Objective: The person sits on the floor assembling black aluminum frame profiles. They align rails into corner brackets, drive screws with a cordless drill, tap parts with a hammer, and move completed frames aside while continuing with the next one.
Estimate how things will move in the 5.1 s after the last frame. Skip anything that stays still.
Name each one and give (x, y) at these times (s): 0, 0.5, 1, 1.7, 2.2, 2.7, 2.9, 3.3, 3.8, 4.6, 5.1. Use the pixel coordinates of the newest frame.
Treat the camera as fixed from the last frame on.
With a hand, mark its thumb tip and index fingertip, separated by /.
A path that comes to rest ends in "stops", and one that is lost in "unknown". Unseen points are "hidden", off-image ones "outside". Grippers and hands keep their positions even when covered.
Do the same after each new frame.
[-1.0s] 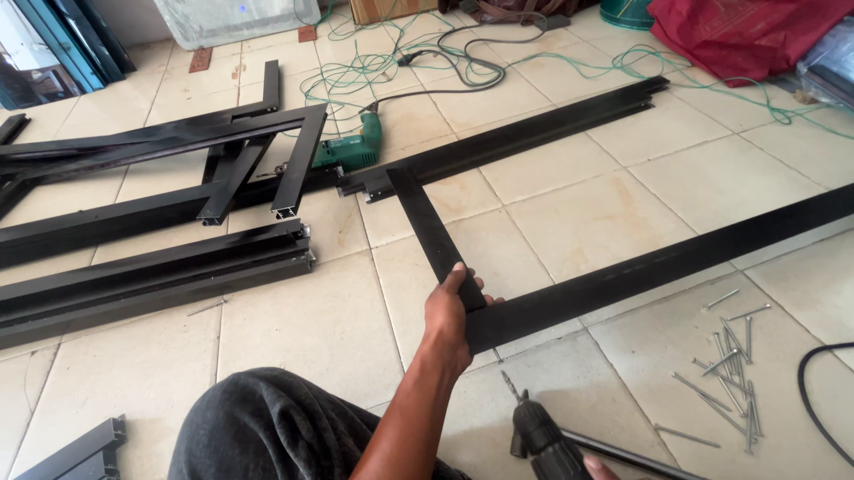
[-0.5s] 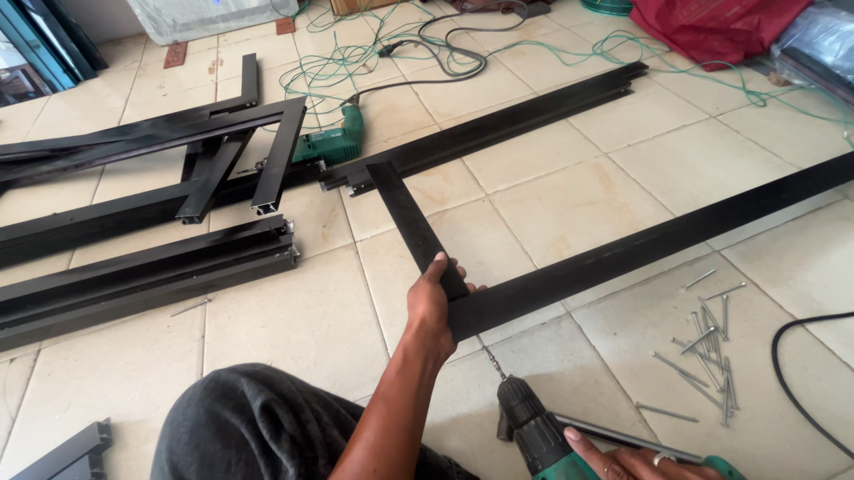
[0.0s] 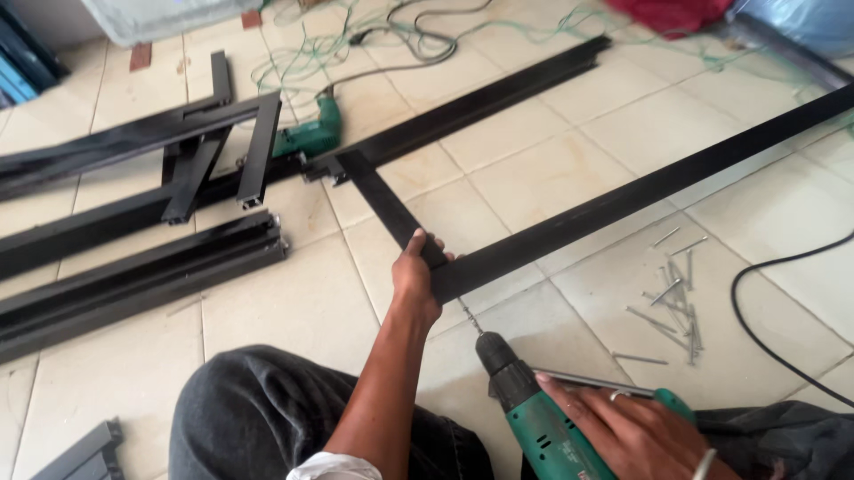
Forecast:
black aluminum U-shaped frame: (640, 195) (651, 188) (650, 184) (650, 186) (649, 188) (651, 186) (652, 186) (641, 191) (629, 193) (628, 190) (584, 205)
teal power drill with black chuck: (550, 433) (538, 421) (532, 415) (531, 412) (530, 410) (528, 406) (529, 404) (611, 401) (783, 319) (783, 328) (783, 328)
left hand: (419, 229)/(434, 238) (419, 229)/(435, 239) (422, 229)/(437, 238) (424, 230)/(439, 239) (425, 230)/(441, 239) (426, 230)/(443, 238) (427, 233)/(443, 241) (423, 226)/(441, 234) (427, 232)/(442, 233) (412, 225)/(446, 227) (376, 213)/(416, 223)
right hand: (575, 446)/(551, 372) (576, 425)/(543, 367) (566, 415)/(538, 369) (561, 413)/(536, 363) (558, 411)/(535, 359) (557, 408)/(530, 358) (560, 405)/(531, 356) (649, 411)/(629, 361) (801, 321)/(765, 277) (581, 328)/(584, 315) (474, 332)/(477, 334)

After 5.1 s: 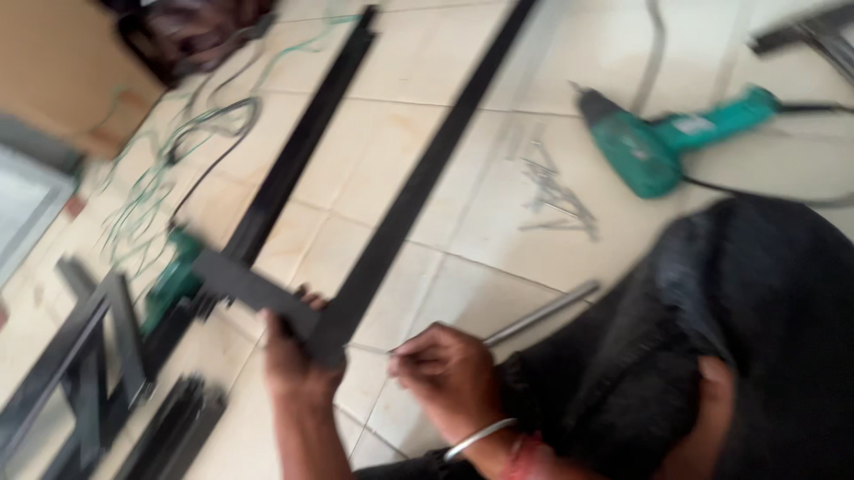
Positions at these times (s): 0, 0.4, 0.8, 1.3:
black aluminum U-shaped frame: (430, 167) (418, 166) (418, 177) (452, 142)
long silver screws: (371, 351) (363, 365) (366, 373) (378, 368)
left hand: (263, 310)/(304, 290) (245, 317)/(292, 296) (253, 317)/(299, 296) (282, 309)/(319, 291)
right hand: (395, 357)/(401, 355) (381, 386)/(389, 389) (380, 387)/(389, 390) (390, 385)/(400, 380)

